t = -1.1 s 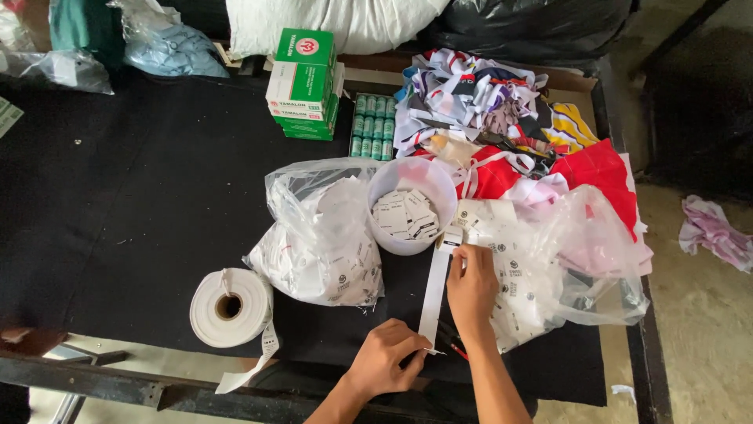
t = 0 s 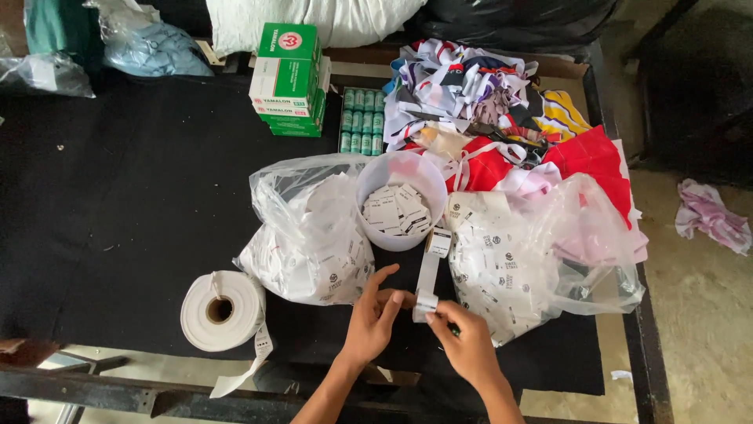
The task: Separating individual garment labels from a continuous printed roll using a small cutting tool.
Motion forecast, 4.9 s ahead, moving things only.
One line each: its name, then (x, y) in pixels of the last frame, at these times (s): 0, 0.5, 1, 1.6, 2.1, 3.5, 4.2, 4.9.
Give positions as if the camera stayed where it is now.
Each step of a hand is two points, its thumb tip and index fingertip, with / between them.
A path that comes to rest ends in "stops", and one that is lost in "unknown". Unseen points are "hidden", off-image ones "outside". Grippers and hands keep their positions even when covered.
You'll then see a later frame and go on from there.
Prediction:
left hand: (401, 295)/(400, 267) (414, 311)/(411, 291) (413, 311)/(410, 304) (414, 311)/(416, 304) (414, 312)/(417, 302) (413, 313)/(416, 307) stops

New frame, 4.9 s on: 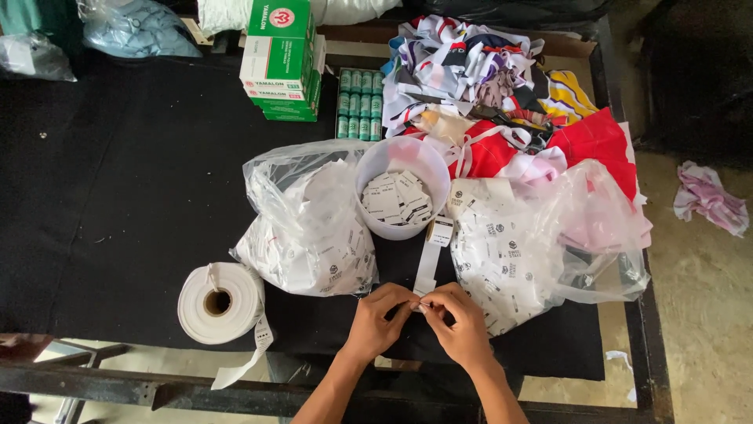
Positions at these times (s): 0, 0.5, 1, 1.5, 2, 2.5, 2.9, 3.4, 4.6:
black and red thread snips: hidden hidden hidden hidden hidden hidden (446, 314) (453, 335) (402, 299)
left hand: (416, 303)/(420, 299) (416, 304)/(420, 299) (417, 303)/(419, 300) (416, 303)/(418, 299) (415, 303)/(416, 285) (413, 304)/(417, 290) (415, 306)/(418, 295) (418, 306)/(422, 305) (403, 289)/(401, 310)
right hand: (423, 306)/(420, 303) (425, 305)/(421, 303) (426, 306)/(424, 305) (426, 306)/(423, 305) (426, 307)/(423, 302) (425, 311)/(421, 301) (439, 330)/(441, 306) (450, 343)/(454, 335) (431, 307)/(429, 293)

